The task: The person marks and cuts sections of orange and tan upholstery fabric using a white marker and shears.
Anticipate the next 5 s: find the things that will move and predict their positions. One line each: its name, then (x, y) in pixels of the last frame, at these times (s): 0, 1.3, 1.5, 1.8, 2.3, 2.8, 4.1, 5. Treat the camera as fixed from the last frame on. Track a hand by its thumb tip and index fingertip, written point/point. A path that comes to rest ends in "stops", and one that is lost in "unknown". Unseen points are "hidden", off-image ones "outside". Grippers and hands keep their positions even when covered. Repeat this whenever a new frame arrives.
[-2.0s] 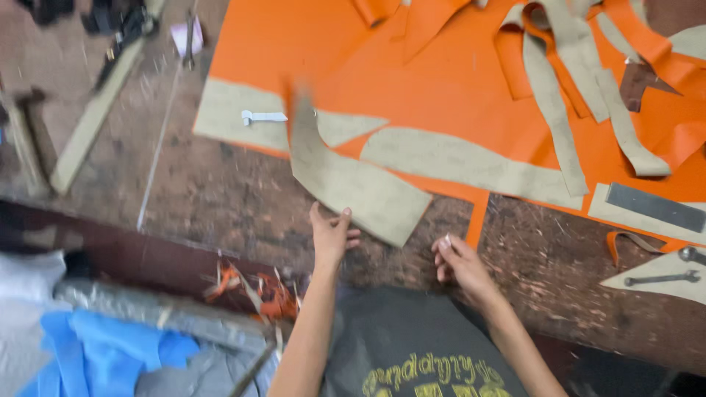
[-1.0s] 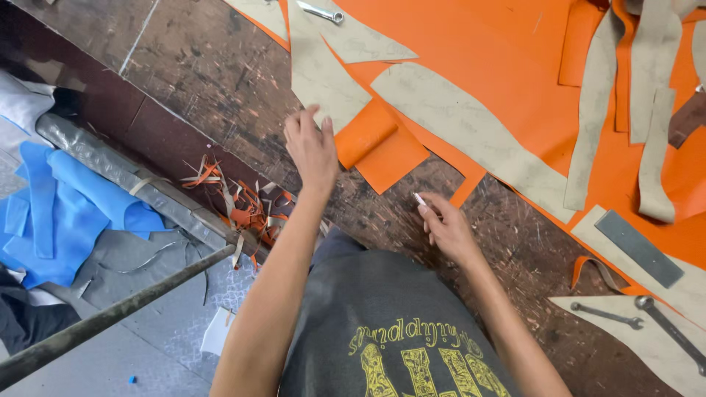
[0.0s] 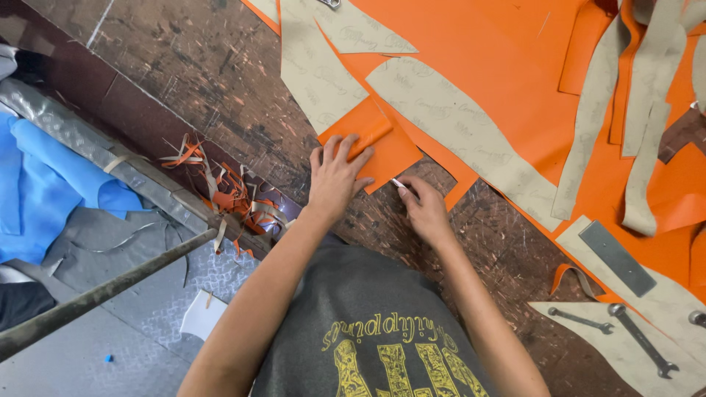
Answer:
white marker: (400, 186) (370, 166) (373, 175) (381, 163) (439, 193) (455, 212) (462, 228) (466, 246)
curved tan and orange fabric piece: (344, 105) (340, 113) (335, 108) (337, 106) (344, 100) (356, 103) (373, 121) outside
left hand: (371, 181)/(371, 147) (361, 187)/(370, 143) (362, 184)/(372, 140) (364, 184)/(372, 138) (345, 141)/(343, 105) (384, 165)/(375, 150) (345, 80)/(365, 67) (463, 169)/(476, 154)
right hand: (400, 186)/(401, 176) (373, 168)/(370, 163) (378, 174)/(377, 171) (385, 160)/(385, 159) (443, 198)/(444, 191) (458, 219)/(459, 212) (461, 232)/(464, 228) (458, 256)/(478, 236)

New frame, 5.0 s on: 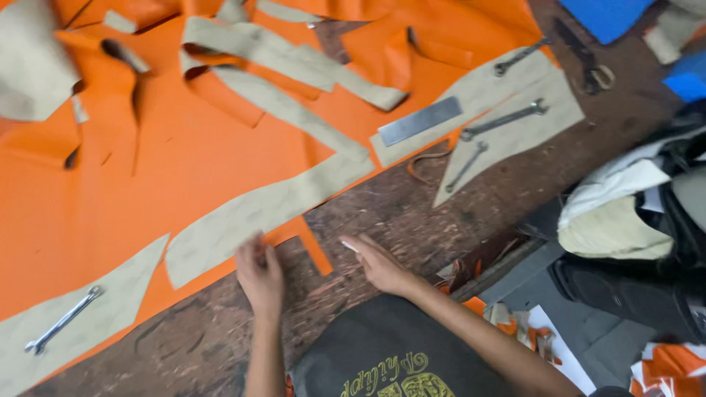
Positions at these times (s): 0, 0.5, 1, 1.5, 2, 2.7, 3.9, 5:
white marker: (350, 246) (432, 260) (514, 203) (542, 140) (540, 83) (539, 103) (494, 106) (481, 155)
long tapered tan and orange fabric piece: (513, 130) (513, 130) (513, 130) (513, 130) (513, 130) (503, 145) (410, 146) (415, 150)
small silver wrench: (467, 167) (467, 167) (467, 167) (516, 164) (498, 156) (457, 157) stops
large silver wrench: (504, 119) (504, 119) (504, 119) (528, 140) (528, 92) (489, 70) stops
left hand: (268, 247)/(258, 235) (362, 264)/(364, 253) (441, 211)/(442, 199) (490, 189)/(488, 176) (471, 195)/(463, 181) (466, 187)/(456, 182) (475, 152)/(462, 152) (490, 177)/(463, 148)
right hand: (358, 254)/(342, 235) (420, 259)/(421, 253) (505, 201)/(506, 200) (540, 138)/(539, 129) (537, 87)/(531, 81) (540, 118)/(537, 104) (484, 117)/(484, 118) (484, 156)/(478, 154)

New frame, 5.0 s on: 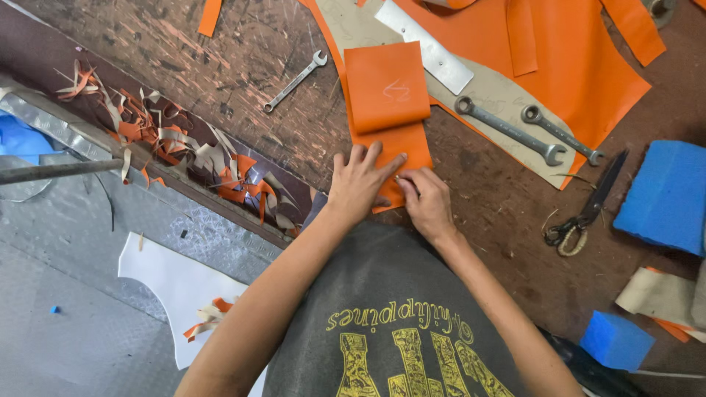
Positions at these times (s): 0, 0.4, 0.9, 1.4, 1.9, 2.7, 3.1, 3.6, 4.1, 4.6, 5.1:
white marker: (400, 180) (401, 191) (403, 191) (399, 191) (407, 185) (405, 189) (409, 186) (419, 179) (442, 200) (481, 229) (471, 242)
long tapered tan and orange fabric piece: (386, 105) (384, 106) (385, 109) (387, 110) (386, 109) (391, 110) (398, 108) (395, 109) (400, 112) (414, 147) (414, 147)
black shears with brass handles: (587, 210) (587, 210) (587, 210) (587, 210) (587, 210) (587, 210) (587, 210) (587, 210) (587, 210) (587, 210) (615, 237)
left hand: (383, 204)/(403, 156) (387, 205)/(402, 158) (383, 207)/(402, 159) (383, 204)/(404, 157) (384, 207)/(404, 157) (386, 208)/(408, 153) (389, 206)/(414, 152) (391, 208)/(414, 152) (392, 211)/(416, 155) (466, 249)/(480, 224) (468, 242)/(473, 232)
right hand: (400, 184)/(401, 177) (397, 196)/(393, 187) (402, 196)/(401, 189) (403, 194)/(402, 188) (410, 188)/(410, 186) (409, 194)/(408, 186) (412, 197)/(409, 190) (424, 183)/(423, 178) (441, 200)/(440, 196) (490, 243)/(497, 215) (559, 246)/(592, 244)

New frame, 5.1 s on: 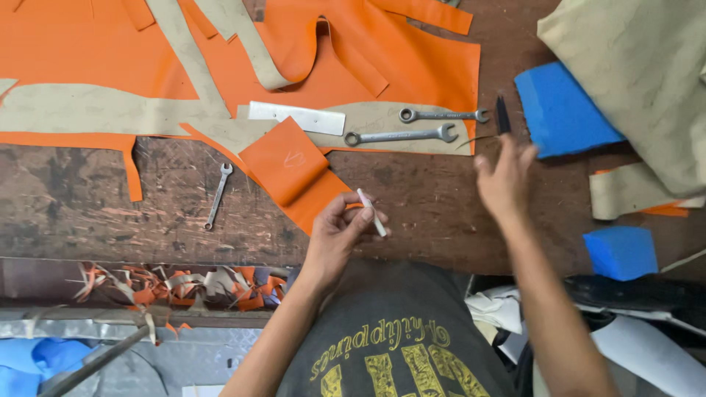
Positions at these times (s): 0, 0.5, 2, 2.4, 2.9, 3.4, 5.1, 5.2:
white marker: (372, 213) (360, 247) (384, 241) (399, 249) (398, 220) hidden (427, 203) (427, 208)
long tapered tan and orange fabric piece: (289, 171) (289, 171) (289, 171) (289, 171) (289, 171) (314, 174) hidden hidden
black shears with brass handles: (504, 124) (530, 152) (476, 245) (500, 220) (481, 215) stops
left hand: (366, 214)/(371, 205) (353, 248)/(362, 230) (375, 240)/(382, 227) (401, 251)/(403, 222) (392, 230)/(382, 223) (288, 164)/(260, 134) unknown
right hand: (476, 161)/(500, 140) (524, 160)/(523, 163) (437, 240)/(439, 234) (470, 195)/(470, 180) (393, 224)/(386, 217) (403, 202)/(388, 214) (411, 205)/(406, 205) (411, 207)/(407, 207)

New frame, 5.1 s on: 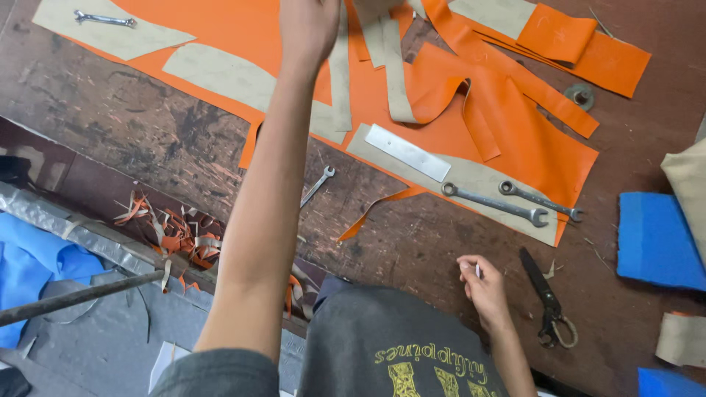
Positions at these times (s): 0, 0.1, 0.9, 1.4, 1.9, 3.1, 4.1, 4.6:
white marker: (478, 270) (475, 275) (475, 245) (465, 269) (502, 284) hidden hidden hidden
large orange fabric sheet: (237, 28) (237, 28) (237, 28) (237, 28) (237, 28) (274, 50) (277, 78) (270, 114)
right hand: (461, 266)/(456, 264) (459, 267)/(454, 266) (464, 242)/(465, 238) (453, 253)/(454, 251) (490, 270)/(505, 276) (536, 251)/(536, 251) (535, 242)/(548, 253) (532, 229)/(536, 232)

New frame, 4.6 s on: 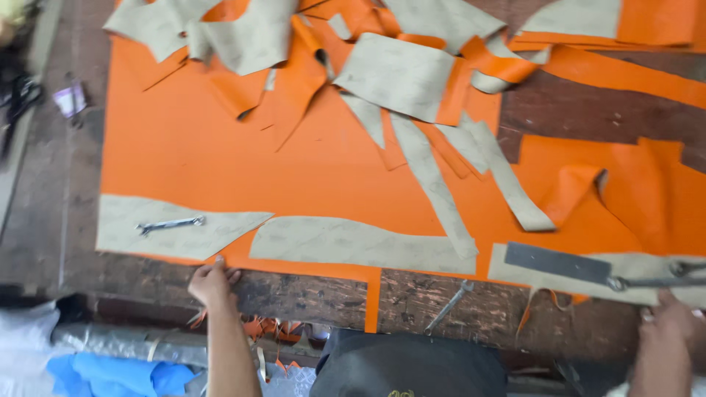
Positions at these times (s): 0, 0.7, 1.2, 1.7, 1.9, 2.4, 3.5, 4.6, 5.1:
white marker: hidden (509, 196) (304, 126) outside outside outside (231, 158) (206, 180) (201, 188)
large orange fabric sheet: (320, 176) (339, 132) (339, 132) (339, 132) (314, 143) (279, 146) stops
pointed tan pattern piece: (171, 229) (171, 229) (171, 229) (171, 229) (171, 229) (171, 229) (171, 229) (109, 210) (105, 217)
left hand: (219, 255)/(219, 262) (195, 258)/(196, 259) (167, 133)/(143, 111) (190, 67)/(174, 51) (192, 68)/(177, 52) (190, 64)/(168, 44) (69, 240)/(52, 236) (103, 233)/(79, 226) (104, 236)/(80, 230)
right hand: (662, 279)/(664, 279) (493, 192)/(494, 190) (292, 138)/(311, 99) outside outside outside (232, 169)/(228, 145) (193, 208)/(196, 197) (182, 206)/(185, 194)

